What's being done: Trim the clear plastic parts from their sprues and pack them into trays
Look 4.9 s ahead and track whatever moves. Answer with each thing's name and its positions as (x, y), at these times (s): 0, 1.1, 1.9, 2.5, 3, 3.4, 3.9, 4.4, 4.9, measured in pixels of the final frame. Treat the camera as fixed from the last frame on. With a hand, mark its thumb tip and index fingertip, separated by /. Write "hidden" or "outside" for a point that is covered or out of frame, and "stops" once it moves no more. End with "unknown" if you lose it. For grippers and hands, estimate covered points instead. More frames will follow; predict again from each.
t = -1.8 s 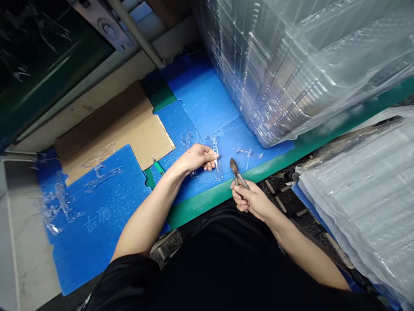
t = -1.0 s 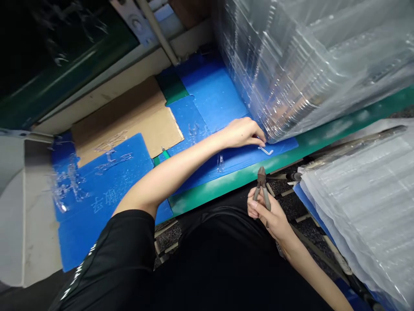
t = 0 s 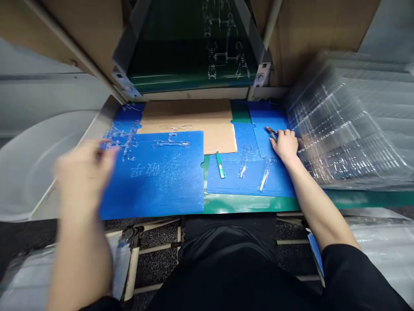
green utility knife: (220, 165) (221, 164) (241, 175) (243, 187) (241, 187) (247, 183) (252, 185) (259, 189) (249, 178)
clear plastic part: (266, 175) (185, 174) (210, 181) (215, 183) (216, 184) (218, 183) (218, 183) (223, 187) (230, 183)
left hand: (133, 151)/(127, 147) (164, 152)/(180, 150) (215, 179)/(222, 178) (229, 184)/(232, 180) (231, 186)/(234, 182) (231, 186)/(234, 181) (232, 186)/(236, 181) (239, 192)/(241, 187) (231, 184)/(235, 182)
right hand: (271, 137)/(276, 131) (212, 157)/(219, 155) (240, 176)/(232, 171) (248, 185)/(241, 178) (246, 185)/(238, 177) (249, 182)/(241, 174) (249, 184)/(245, 173) (247, 180)/(252, 189) (252, 177)/(242, 178)

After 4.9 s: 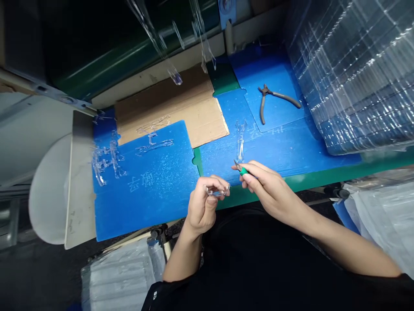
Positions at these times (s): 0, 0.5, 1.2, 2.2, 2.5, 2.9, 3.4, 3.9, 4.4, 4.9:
green utility knife: (243, 172) (241, 192) (238, 205) (254, 183) (257, 187) (280, 174) (274, 188) (258, 194) (261, 195) (267, 178)
clear plastic part: (217, 190) (224, 194) (225, 206) (204, 174) (206, 167) (219, 166) (215, 184) (204, 185) (206, 184) (221, 197)
left hand: (212, 197)/(221, 189) (214, 192)/(223, 201) (216, 203)/(228, 207) (197, 170)/(197, 173) (203, 160)/(188, 159) (210, 191)/(163, 196) (239, 190)/(239, 184) (234, 192)/(228, 184) (235, 194)/(230, 187) (245, 218)/(239, 205)
right hand: (243, 176)/(232, 177) (243, 196)/(233, 175) (242, 208)/(228, 186) (238, 186)/(237, 172) (238, 187)/(238, 183) (260, 170)/(259, 169) (259, 195)/(255, 182) (261, 202)/(249, 190) (263, 201)/(251, 188) (268, 186)/(256, 176)

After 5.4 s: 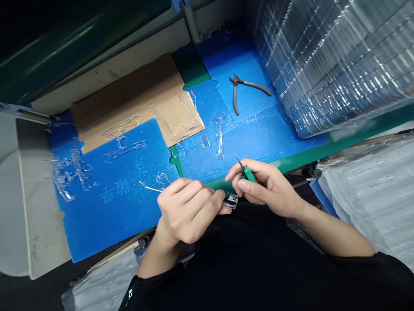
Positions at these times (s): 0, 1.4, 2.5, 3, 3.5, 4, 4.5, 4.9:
green utility knife: (248, 175) outside hidden hidden hidden (240, 179) (240, 184) (248, 165)
clear plastic part: (220, 136) (220, 136) (220, 136) (224, 124) (217, 156) (197, 183) (198, 183) (204, 187)
left hand: (228, 203)/(222, 196) (285, 212)/(294, 213) (185, 140)/(186, 139) (225, 129)/(222, 130) (223, 165)/(227, 158) (211, 187)/(213, 184) (213, 188)/(214, 184) (219, 197)/(222, 191)
right hand: (233, 183)/(229, 183) outside unknown

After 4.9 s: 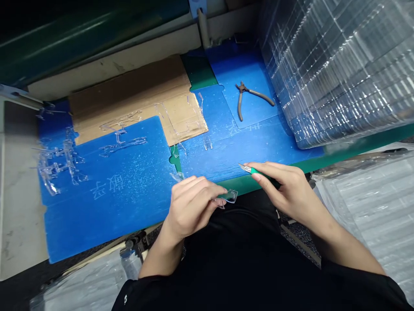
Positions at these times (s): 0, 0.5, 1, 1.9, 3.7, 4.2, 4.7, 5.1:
grey-handled cutting pliers: (246, 93) (246, 93) (246, 93) (246, 93) (246, 93) (246, 93) (255, 97) (252, 113)
green utility knife: (252, 170) (234, 192) (232, 202) (240, 189) (225, 164) (216, 133) (207, 105) (207, 105)
clear plastic part: (207, 189) (218, 197) (219, 204) (222, 209) hidden hidden hidden hidden
clear plastic part: (172, 128) (172, 128) (172, 128) (172, 128) hidden hidden hidden (169, 139)
left hand: (223, 200)/(225, 194) (206, 194)/(220, 202) (210, 204)/(221, 208) (211, 208)/(223, 213) unknown
right hand: (254, 176)/(242, 166) (243, 196)/(231, 170) (241, 208)/(227, 185) (224, 203)/(225, 206) (206, 187)/(209, 173) (218, 111)/(226, 104) (246, 109)/(253, 100) (249, 113)/(255, 106)

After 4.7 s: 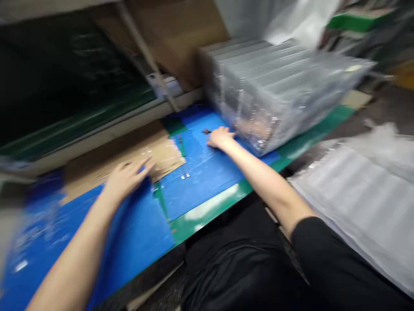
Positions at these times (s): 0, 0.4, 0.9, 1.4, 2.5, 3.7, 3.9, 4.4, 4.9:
grey-handled cutting pliers: (213, 133) (216, 143) (201, 216) (202, 221) (203, 221) (209, 219) (208, 211) (223, 223) (226, 204)
clear plastic part: hidden (147, 172) (159, 215) (167, 209) (170, 210) (185, 204) (190, 197) (186, 181) (186, 181)
clear plastic part: hidden (177, 159) (191, 180) (198, 182) (200, 183) (214, 185) (219, 177) (219, 177) (205, 154)
clear plastic sprue: hidden (163, 164) (178, 196) (187, 196) (190, 199) (201, 194) (206, 185) (206, 185) (221, 158)
right hand: (205, 141)/(209, 134) (208, 143)/(213, 138) (188, 233)/(198, 238) (189, 234)/(197, 237) (191, 233)/(197, 237) (206, 235)/(207, 236) (205, 228)/(208, 224) (228, 241)/(229, 237) (224, 218)/(227, 221)

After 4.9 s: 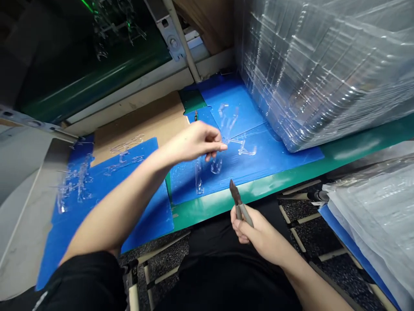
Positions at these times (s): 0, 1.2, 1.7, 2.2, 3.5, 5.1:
grey-handled cutting pliers: (239, 202) (217, 209) (228, 205) (230, 206) (271, 199) (229, 122)
clear plastic part: (222, 138) (201, 184) (211, 183) (215, 186) (233, 162) (226, 166)
clear plastic sprue: (242, 147) (225, 183) (234, 186) (238, 188) hidden hidden
left hand: (228, 152)/(215, 156) (205, 188)/(200, 197) (215, 189)/(210, 197) (220, 189)/(212, 199) (237, 151)/(228, 147) (226, 164)/(221, 166)
right hand: (232, 223)/(235, 226) (219, 222)/(221, 227) (226, 219)/(227, 224) (229, 224)/(236, 231) (258, 210)/(262, 218) (193, 110)/(194, 112)

